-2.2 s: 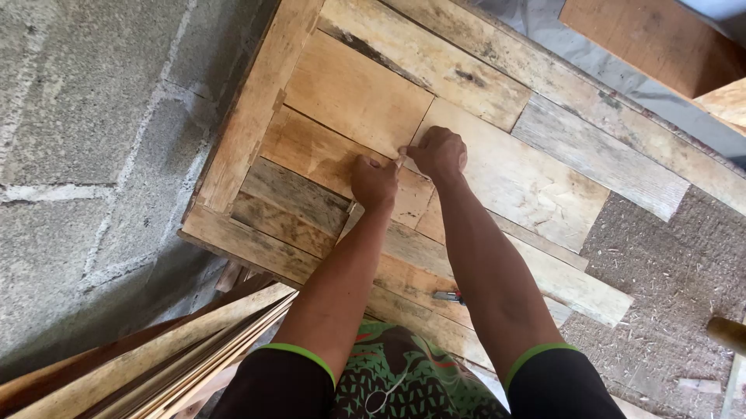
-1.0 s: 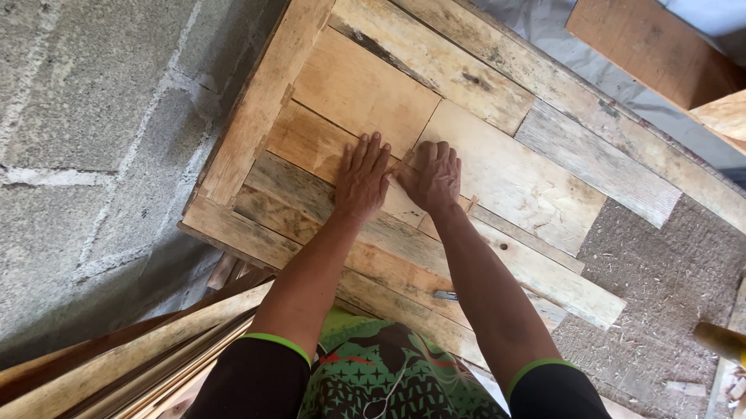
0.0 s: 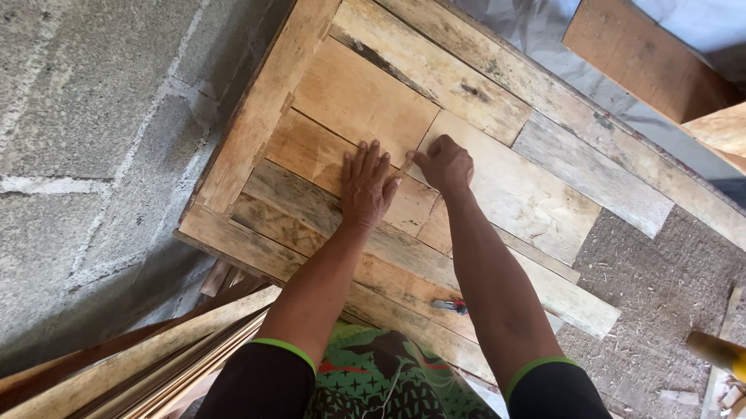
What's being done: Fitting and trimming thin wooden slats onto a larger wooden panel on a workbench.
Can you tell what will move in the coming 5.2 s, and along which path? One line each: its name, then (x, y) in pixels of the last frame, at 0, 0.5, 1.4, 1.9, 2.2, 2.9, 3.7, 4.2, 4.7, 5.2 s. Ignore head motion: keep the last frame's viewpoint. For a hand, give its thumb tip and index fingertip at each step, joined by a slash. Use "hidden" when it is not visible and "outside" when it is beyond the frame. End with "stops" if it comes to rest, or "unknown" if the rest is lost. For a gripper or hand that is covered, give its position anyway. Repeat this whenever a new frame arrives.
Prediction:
red utility knife: (453, 306) (453, 306) (453, 306) (453, 306) (453, 306) (441, 294) (456, 335) (463, 389) (466, 382) (507, 389)
left hand: (399, 176)/(385, 152) (396, 171)/(387, 151) (421, 165)/(411, 126) (439, 171)/(434, 121) (427, 144)/(420, 98) (365, 348)/(334, 319) (323, 325)/(313, 315) (322, 275)/(291, 248) (317, 328)/(294, 308) (356, 351)/(346, 348)
right hand: (406, 155)/(431, 158) (401, 158)/(432, 150) (462, 266)/(494, 246) (445, 309)/(481, 287) (453, 314)/(488, 296) (450, 300)/(452, 282) (464, 340)/(476, 324) (463, 393)/(481, 385) (456, 386)/(469, 379) (489, 390)/(499, 384)

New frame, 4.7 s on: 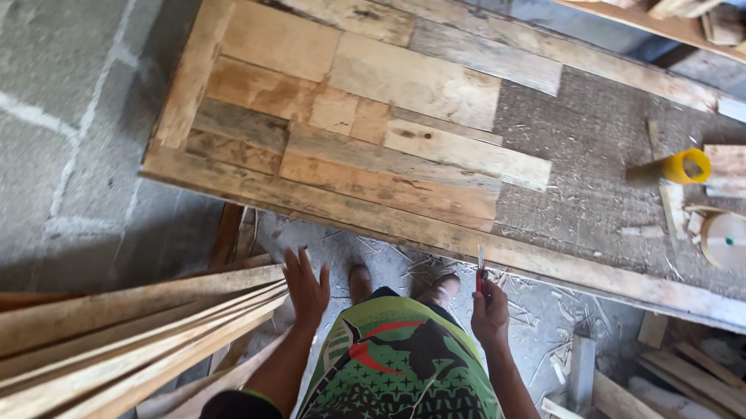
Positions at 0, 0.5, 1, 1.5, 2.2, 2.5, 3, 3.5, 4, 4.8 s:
red utility knife: (480, 277) (525, 275) (661, 288) (666, 279) (642, 265) (685, 248) (737, 256) outside outside outside
left hand: (326, 266)/(300, 250) (378, 303)/(371, 310) (529, 302)/(504, 284) (521, 297)/(501, 291) (574, 263)/(552, 257) (643, 231)/(626, 223) (705, 202)/(708, 203) (679, 202)/(685, 207) (666, 217)/(676, 219) (677, 233)/(692, 231)
right hand: (477, 294)/(487, 283) (513, 290)/(522, 281) (643, 296)/(651, 293) (651, 283)/(657, 279) (641, 265)/(637, 260) (675, 254)/(676, 247) (727, 271)/(730, 262) (743, 268)/(745, 260) outside outside

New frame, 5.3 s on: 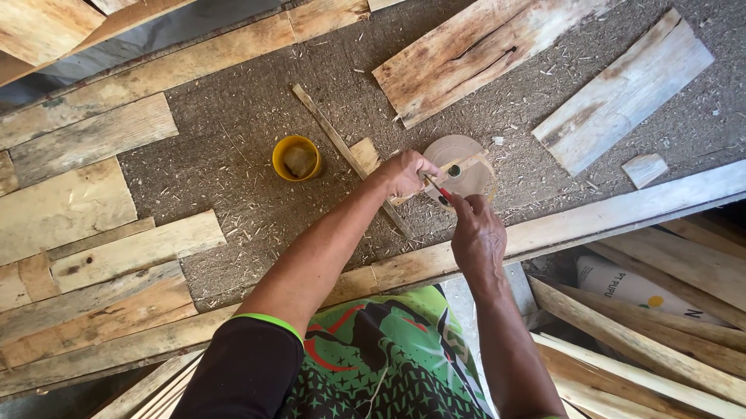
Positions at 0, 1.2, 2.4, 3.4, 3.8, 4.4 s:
red utility knife: (444, 193) (446, 214) (358, 199) (313, 125) (316, 135) (316, 128)
strip of brown paper tape: (427, 178) (405, 205) (327, 205) (302, 148) stops
left hand: (422, 191)/(441, 176) (404, 199)/(386, 189) (306, 200)/(307, 190) (303, 148)/(270, 155) (302, 148)/(262, 164) (274, 151)/(264, 151)
right hand: (465, 213)/(454, 197) (427, 219)/(426, 217) (341, 212)/(351, 201) (315, 148)/(322, 137) (317, 159)/(324, 144) (315, 147)/(323, 141)

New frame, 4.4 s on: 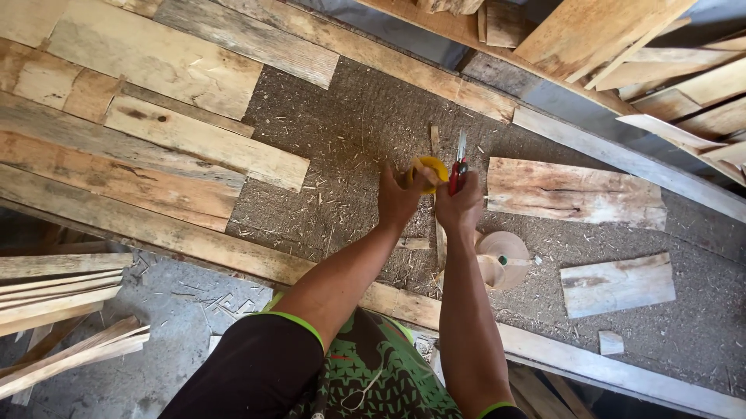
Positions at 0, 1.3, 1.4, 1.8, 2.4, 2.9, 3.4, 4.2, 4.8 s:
red utility knife: (458, 172) (470, 181) (469, 181) (466, 169) (461, 167) (483, 170) (465, 171) (368, 243) (292, 230)
strip of brown paper tape: (428, 175) (438, 177) (438, 177) (439, 176) (422, 177) (434, 167) (423, 179) (310, 242) (255, 248)
left hand: (419, 166)/(387, 158) (429, 162)/(427, 153) (431, 172)/(427, 162) (426, 173)/(428, 169) (414, 178)/(408, 172) (417, 172)/(411, 169) (420, 179)/(409, 177) (295, 249)/(289, 241) (238, 260)/(234, 250)
right hand: (445, 184)/(456, 184) (455, 183)/(468, 180) (455, 182)/(468, 178) (465, 173)/(474, 166) (422, 175)/(468, 171) (465, 160)/(474, 170) (431, 172)/(462, 175) (354, 245)/(355, 246) (272, 245)/(274, 245)

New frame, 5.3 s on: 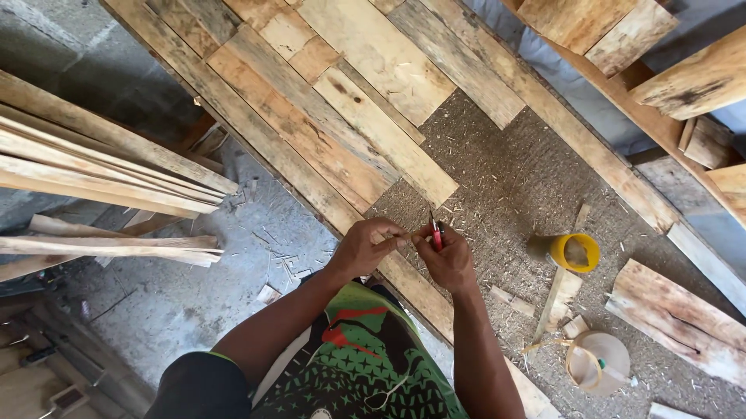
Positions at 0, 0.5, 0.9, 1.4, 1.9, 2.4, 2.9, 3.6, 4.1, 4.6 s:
red utility knife: (436, 234) (420, 147) (405, 79) (415, 27) (412, 26) (416, 27) (418, 23) (417, 38) (415, 42) (417, 47)
strip of brown paper tape: (406, 237) (391, 157) (385, 97) (402, 42) (400, 37) (401, 40) (402, 38) (404, 52) stops
left hand: (403, 243)/(404, 235) (383, 165)/(383, 167) (384, 99)/(382, 104) (402, 43)/(402, 51) (396, 35)/(396, 45) (399, 36)/(395, 47) (401, 34)/(396, 47) (398, 53)/(398, 58) stops
right hand: (416, 237)/(419, 239) (403, 152)/(407, 149) (392, 85)/(395, 91) (408, 33)/(417, 41) (406, 32)/(414, 33) (408, 35)/(416, 34) (399, 35)/(420, 34) (419, 49)/(420, 31) (416, 54)/(418, 35) (419, 59)/(420, 41)

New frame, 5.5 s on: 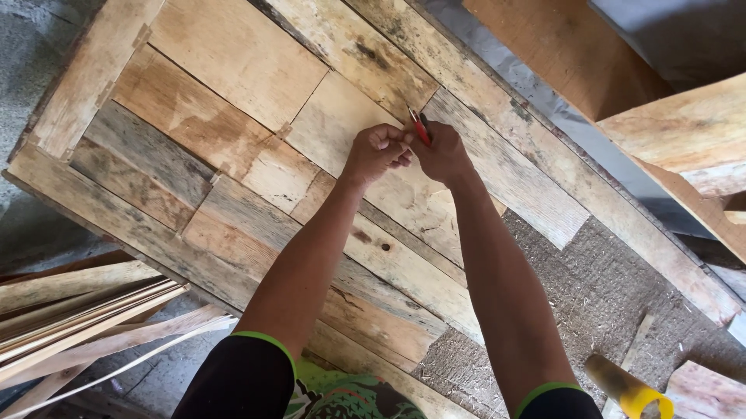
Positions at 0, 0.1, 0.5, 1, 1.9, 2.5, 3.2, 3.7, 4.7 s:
red utility knife: (421, 129) (418, 125) (428, 121) (451, 70) (460, 62) (464, 80) (459, 95) (465, 102) (478, 160)
strip of brown paper tape: (406, 134) (404, 132) (416, 126) (440, 88) (442, 85) (435, 88) (438, 87) (439, 86) (394, 124)
left hand: (407, 142)/(406, 142) (404, 141)/(405, 140) (418, 133)/(414, 135) (443, 81)/(437, 98) (436, 81)/(434, 94) (439, 83)/(434, 93) (433, 86)/(434, 92) (433, 86)/(435, 91) (374, 96)/(396, 121)
right hand: (409, 137)/(412, 136) (407, 137)/(411, 137) (420, 129)/(432, 132) (447, 78)/(455, 74) (446, 69)/(463, 57) (467, 94)/(469, 73) (462, 112)/(467, 89) (468, 117)/(472, 96) (406, 124)/(405, 131)

